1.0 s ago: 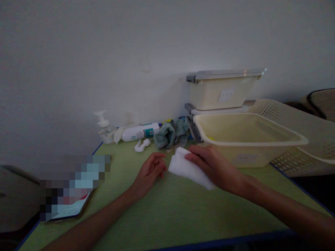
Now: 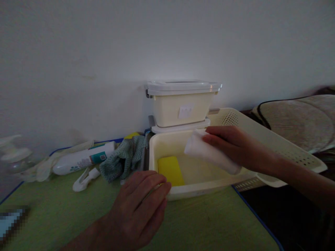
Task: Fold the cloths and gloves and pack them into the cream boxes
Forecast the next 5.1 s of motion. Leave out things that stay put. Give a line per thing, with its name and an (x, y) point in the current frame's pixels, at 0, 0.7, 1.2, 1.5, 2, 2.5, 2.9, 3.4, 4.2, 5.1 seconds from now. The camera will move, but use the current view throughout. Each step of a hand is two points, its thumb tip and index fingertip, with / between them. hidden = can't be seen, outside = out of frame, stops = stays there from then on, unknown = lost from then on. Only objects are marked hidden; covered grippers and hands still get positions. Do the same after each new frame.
folded white cloth: (212, 151) (197, 165) (196, 173) (196, 177) (193, 177) (190, 176) (190, 176) (190, 176) (189, 176) (185, 166)
left hand: (161, 195)/(171, 188) (163, 193)/(172, 195) (165, 187)/(172, 195) (165, 189)/(174, 194) (173, 189)/(174, 189) (166, 187)/(174, 191) (166, 185)/(174, 191) (167, 185)/(173, 191) (166, 186)/(175, 191) (167, 190)/(176, 183)
right hand: (199, 135)/(211, 148) (195, 156)/(194, 156) unknown

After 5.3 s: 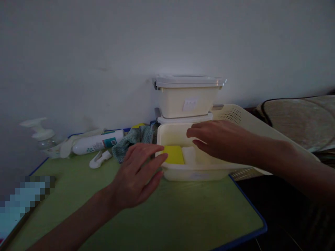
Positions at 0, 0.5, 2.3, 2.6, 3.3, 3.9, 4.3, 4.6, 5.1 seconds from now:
green textured cloth with checkered trim: (126, 144) (127, 146) (122, 171) (116, 177) (112, 206) (108, 214) (112, 220) (115, 220) (106, 212)
left hand: (157, 167)/(168, 157) (123, 153)/(117, 135) unknown
right hand: (197, 139)/(192, 140) (126, 197)/(125, 200) (134, 171)/(129, 165) (136, 172)/(127, 162) (133, 190)/(121, 196) (124, 198)/(110, 203) (120, 202)/(116, 206) (123, 206)/(120, 210) (132, 197)/(127, 202)

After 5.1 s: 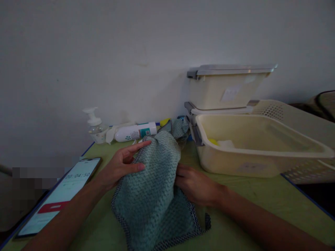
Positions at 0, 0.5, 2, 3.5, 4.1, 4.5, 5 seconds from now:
green textured cloth with checkered trim: (154, 193) (155, 190) (156, 202) (158, 201) (161, 203) stops
left hand: (147, 165)/(150, 142) (141, 165)/(144, 150) (160, 175)/(151, 156) (156, 168)/(152, 154) (166, 183)/(164, 163) (163, 180)/(159, 162) (162, 179)/(160, 160)
right hand: (175, 184)/(169, 189) (174, 177)/(178, 183) (174, 181)/(173, 163) (165, 183)/(167, 159) (166, 182)/(165, 160) (166, 184)/(166, 164) (164, 187)/(166, 161)

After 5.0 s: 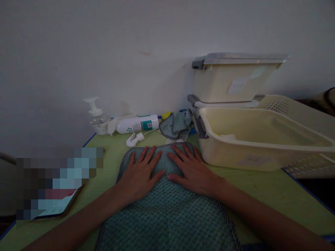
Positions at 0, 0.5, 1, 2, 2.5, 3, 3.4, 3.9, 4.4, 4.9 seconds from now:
green textured cloth with checkered trim: (164, 194) (162, 194) (160, 195) (163, 196) (162, 196) (162, 196) (160, 201) (160, 195) (158, 172) (158, 173)
left hand: (164, 170)/(161, 152) (147, 169)/(148, 152) (147, 172)/(147, 155) (155, 223)/(161, 188) (146, 222)/(156, 206) outside/(162, 227) outside/(162, 236) (128, 224)/(139, 226) (143, 157)/(139, 162) (139, 154)/(139, 160)
right hand: (166, 177)/(168, 153) (167, 177)/(168, 154) (167, 174)/(169, 153) (173, 217)/(169, 180) (175, 216)/(170, 181) (196, 243)/(174, 218) (215, 250)/(178, 229) (224, 215)/(201, 220) (187, 154)/(181, 156) (188, 155)/(182, 156)

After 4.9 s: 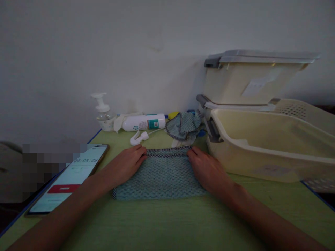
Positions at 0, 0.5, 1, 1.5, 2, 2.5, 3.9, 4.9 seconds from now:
green textured cloth with checkered trim: (163, 175) (163, 172) (162, 171) (162, 171) (161, 169) (161, 169) (162, 173) (152, 170)
left hand: (145, 154)/(144, 160) (144, 150)/(143, 154) (145, 149)/(144, 152) (135, 151)/(141, 151) (136, 148)/(140, 149) (138, 149)/(137, 149) (142, 152)/(135, 147) (131, 148)/(112, 150)
right hand: (196, 158)/(189, 159) (194, 152)/(189, 153) (190, 150)/(186, 150) (191, 149)/(187, 150) (192, 148)/(186, 148) (191, 148)/(186, 148) (194, 152)/(188, 153) (189, 152)/(193, 154)

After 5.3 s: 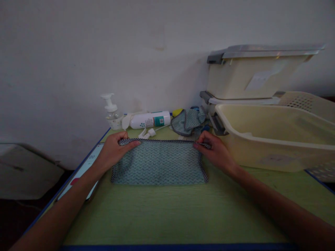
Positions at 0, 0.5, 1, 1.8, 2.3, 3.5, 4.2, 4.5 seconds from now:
green textured cloth with checkered trim: (160, 162) (156, 161) (158, 156) (164, 166) (166, 165) (163, 167) stops
left hand: (137, 140)/(123, 145) (131, 135)/(124, 140) (127, 133)/(127, 136) (135, 145)/(136, 144) (158, 160)/(157, 151) (143, 150)/(145, 145) (134, 149)/(135, 149) (134, 148)/(135, 148)
right hand: (195, 144)/(201, 144) (191, 142)/(190, 142) (193, 140)/(197, 141) (204, 148)/(190, 139) (185, 160)/(169, 150) (172, 167)/(174, 149) stops

